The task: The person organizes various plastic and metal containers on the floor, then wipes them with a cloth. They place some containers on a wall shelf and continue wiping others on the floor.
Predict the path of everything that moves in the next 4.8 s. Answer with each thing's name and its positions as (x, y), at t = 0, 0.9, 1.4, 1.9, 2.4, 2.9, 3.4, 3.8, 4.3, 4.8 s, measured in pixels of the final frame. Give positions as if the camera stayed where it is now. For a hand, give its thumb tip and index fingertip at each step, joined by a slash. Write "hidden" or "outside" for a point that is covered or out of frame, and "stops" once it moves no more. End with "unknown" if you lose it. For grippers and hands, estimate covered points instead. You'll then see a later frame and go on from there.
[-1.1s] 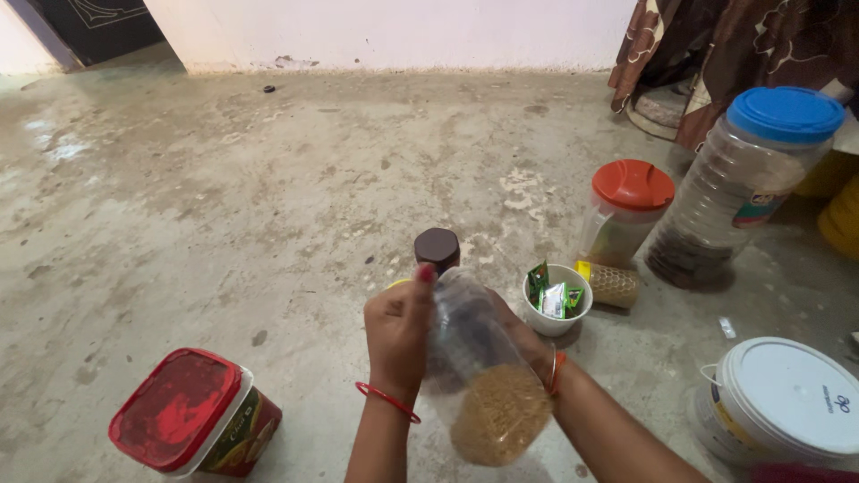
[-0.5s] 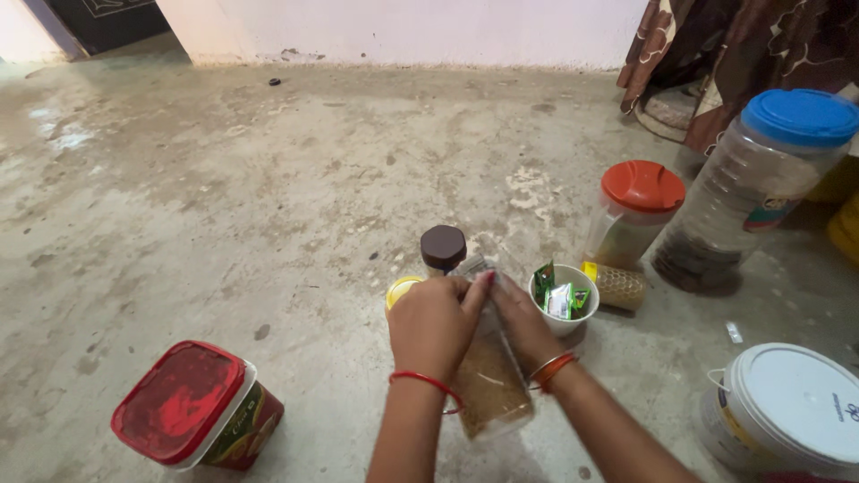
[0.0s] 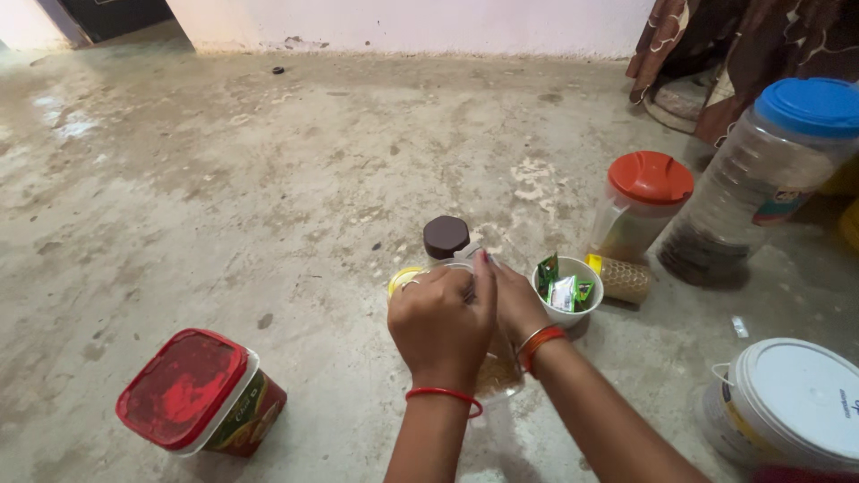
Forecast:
clear plastic jar with brown powder: (489, 346) (461, 320) (485, 316) (485, 310) (474, 333) (492, 349) (492, 344) (492, 331) (584, 329) (702, 335)
grey and blue checked cloth: (470, 255) (493, 341) (474, 385) (494, 377) (464, 262) (514, 327) (508, 296) (499, 282) (577, 277) (670, 259)
left hand: (482, 257)/(465, 300) (409, 248)/(418, 295) (438, 231)/(440, 282) (455, 230)/(452, 286) (448, 238)/(444, 285) (481, 242)/(463, 295) (482, 251)/(460, 283) (485, 229)/(470, 280) (581, 219)/(558, 278) (727, 209)/(676, 258)
right hand: (480, 251)/(463, 269) (492, 288)/(459, 294) (475, 281)/(453, 275) (434, 323)/(437, 287) (466, 260)/(464, 251) (482, 248)/(452, 260) (476, 318)/(475, 274) (500, 287)/(490, 251) (609, 245)/(569, 246) (697, 209)/(661, 226)

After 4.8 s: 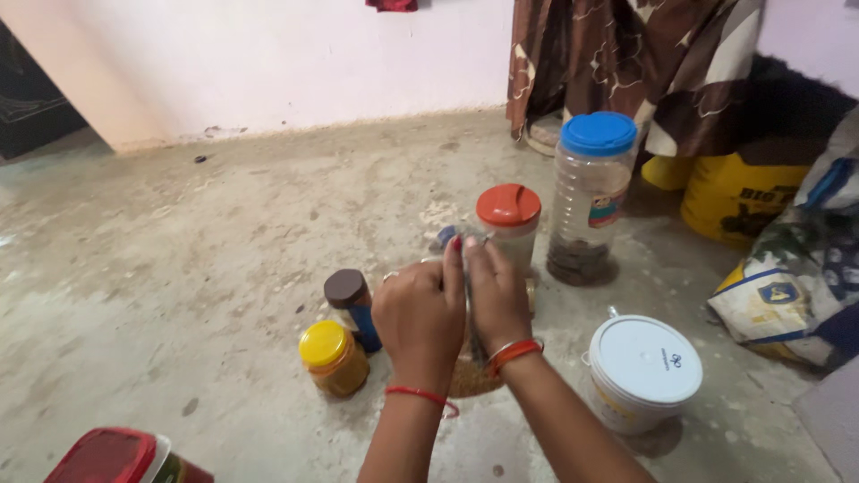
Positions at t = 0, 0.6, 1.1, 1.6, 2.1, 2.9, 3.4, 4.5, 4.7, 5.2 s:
clear plastic jar with brown powder: (467, 342) (502, 311) (497, 304) (509, 296) (513, 290) (520, 250) (486, 228) (511, 223) (527, 239) (649, 298)
grey and blue checked cloth: (467, 284) (513, 282) (506, 246) (520, 247) (525, 238) (553, 255) (536, 235) (546, 294) (582, 298) (703, 296)
left hand: (457, 246)/(449, 285) (497, 231)/(490, 270) (496, 229)/(488, 267) (510, 227)/(501, 261) (514, 218)/(504, 255) (532, 190)/(473, 163) (495, 198)/(425, 199) (538, 215)/(456, 188) (555, 229)/(477, 206) (681, 321)/(622, 257)
right hand: (471, 243)/(459, 259) (516, 245)/(504, 255) (510, 244)/(509, 260) (525, 246)/(510, 253) (524, 241)/(525, 243) (550, 211)/(515, 215) (544, 219)/(515, 203) (551, 252)/(525, 241) (596, 271)/(573, 262) (736, 273)/(715, 262)

